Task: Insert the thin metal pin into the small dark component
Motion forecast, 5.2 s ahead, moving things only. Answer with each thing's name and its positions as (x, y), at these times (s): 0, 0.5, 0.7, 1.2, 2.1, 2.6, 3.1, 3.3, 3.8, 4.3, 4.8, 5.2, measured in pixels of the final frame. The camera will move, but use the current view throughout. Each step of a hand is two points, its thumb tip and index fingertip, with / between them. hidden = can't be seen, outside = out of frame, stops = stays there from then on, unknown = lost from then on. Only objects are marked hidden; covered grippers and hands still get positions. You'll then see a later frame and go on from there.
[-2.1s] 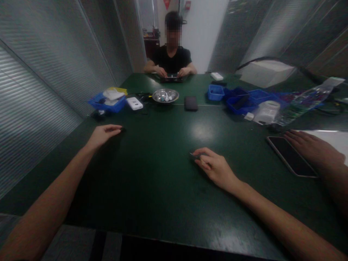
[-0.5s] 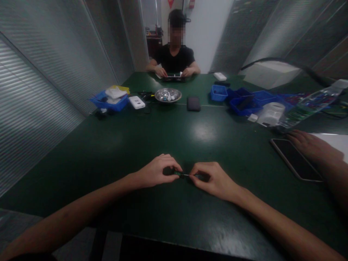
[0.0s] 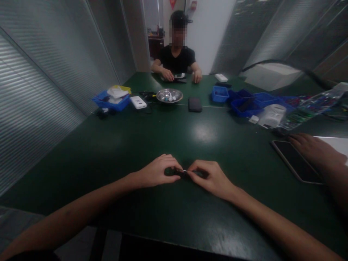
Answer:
small dark electronic component: (179, 173) (145, 140) (127, 128) stops
left hand: (180, 180)/(183, 175) (143, 141)/(148, 139) (126, 131)/(128, 127) (117, 131)/(112, 130) (119, 125)/(118, 120) (121, 128)/(120, 123) (123, 127)/(122, 125) (122, 128)/(122, 125) (124, 127)/(123, 126) (123, 129)/(125, 128) (124, 134)/(127, 127) (126, 129)/(128, 125)

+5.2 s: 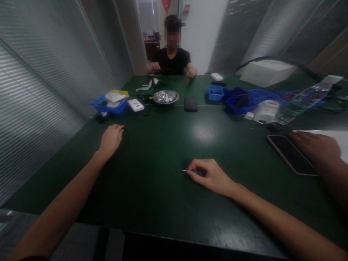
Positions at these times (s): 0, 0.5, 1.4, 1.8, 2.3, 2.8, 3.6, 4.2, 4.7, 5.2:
small dark electronic component: (125, 128) (123, 130) (148, 140) (177, 165) (177, 165) (177, 166) (178, 166) (177, 164) (183, 154) (130, 135)
thin metal pin tool with dark handle: (191, 171) (191, 172) (191, 171) (191, 171) (192, 170) (191, 168) (189, 169) (193, 156) (199, 152) (198, 153)
left hand: (124, 131)/(126, 128) (124, 131)/(124, 127) (147, 140)/(152, 139) (178, 171)/(185, 152) (179, 170)/(185, 155) (179, 170)/(186, 165) (180, 171)/(186, 167) (178, 169)/(183, 147) (183, 160)/(188, 157) (130, 138)/(132, 132)
right hand: (189, 173)/(190, 176) (189, 173)/(190, 176) (189, 172)/(190, 175) (190, 171)/(191, 174) (191, 171)/(192, 174) (189, 168)/(190, 171) (187, 171)/(187, 173) (193, 157)/(194, 161) (198, 152)/(200, 157) (198, 153)/(199, 158)

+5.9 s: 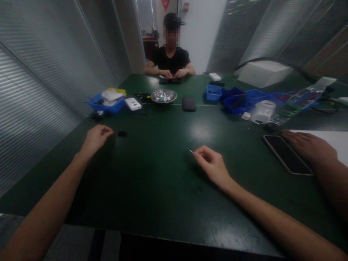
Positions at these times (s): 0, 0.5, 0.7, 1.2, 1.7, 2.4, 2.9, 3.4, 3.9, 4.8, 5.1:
left hand: (112, 133)/(111, 132) (113, 131)/(114, 127) (113, 131)/(114, 127) (115, 130)/(115, 127) (122, 132)/(122, 129) (124, 133)/(124, 131) (123, 132)/(124, 133) (122, 138)/(126, 129) (122, 132)/(123, 129) (121, 132)/(124, 132) (118, 134)/(122, 134)
right hand: (195, 154)/(195, 158) (194, 154)/(195, 158) (194, 154)/(194, 158) (193, 154)/(194, 159) (193, 155)/(194, 159) (193, 154)/(193, 159) (193, 155)/(193, 159) (193, 154)/(193, 159) (193, 155)/(194, 159) (191, 159)/(193, 161) (191, 162)/(193, 165)

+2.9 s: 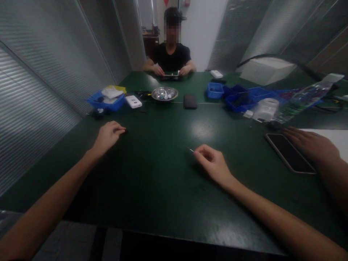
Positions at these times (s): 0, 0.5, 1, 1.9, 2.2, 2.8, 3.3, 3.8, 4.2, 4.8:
small dark electronic component: (124, 131) (126, 131) (123, 130) (122, 131) (120, 133) (121, 137) (135, 142) (135, 143) (172, 165) (174, 165)
thin metal pin tool with dark handle: (195, 152) (194, 152) (195, 153) (193, 156) (193, 158) (194, 159) (194, 157) (193, 159) (188, 168) (186, 164)
left hand: (124, 130)/(125, 131) (123, 136)/(127, 127) (123, 130)/(124, 127) (122, 130)/(124, 130) (119, 132)/(122, 132) (122, 135)/(123, 135) (134, 142)/(138, 141) (135, 145)/(139, 141) (173, 169)/(176, 166) (175, 171)/(179, 164)
right hand: (195, 153)/(195, 157) (195, 153)/(195, 157) (195, 154)/(196, 157) (193, 157)/(195, 160) (193, 161)/(195, 163) (194, 159)/(195, 163) (193, 158)/(194, 162) (193, 158)/(193, 162) (186, 169)/(186, 170) (184, 165)/(184, 168)

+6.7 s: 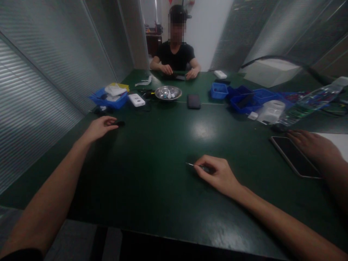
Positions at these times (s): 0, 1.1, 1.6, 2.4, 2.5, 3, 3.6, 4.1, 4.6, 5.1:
small dark electronic component: (120, 124) (120, 123) (120, 123) (122, 123) (122, 123) (127, 125) (182, 166) (181, 166) stops
left hand: (117, 128)/(115, 121) (115, 122)/(115, 118) (119, 123)/(118, 121) (119, 123)/(119, 122) (119, 123)/(119, 121) (127, 126)/(128, 125) (181, 170)/(184, 167) (181, 171)/(185, 168) (180, 172)/(183, 169) (179, 172)/(183, 169)
right hand: (197, 168)/(196, 170) (196, 168)/(196, 171) (196, 168)/(195, 171) (195, 169)/(195, 171) (195, 169)/(195, 171) (195, 168)/(195, 171) (195, 169)/(195, 172) (190, 171)/(189, 173) (191, 172)/(191, 175) (193, 172)/(192, 175)

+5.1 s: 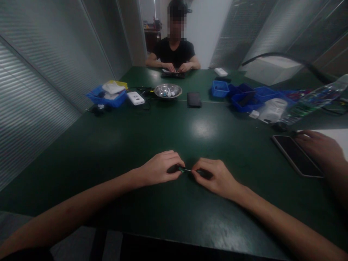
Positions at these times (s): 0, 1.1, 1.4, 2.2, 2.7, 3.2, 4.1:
small dark electronic component: (181, 169) (176, 165) (142, 131) (129, 124) stops
left hand: (181, 174)/(185, 170) (173, 166)/(180, 165) (139, 133)/(144, 130) (123, 122)/(123, 118) (126, 124)/(125, 121) (128, 124)/(127, 122) (128, 122)/(128, 119)

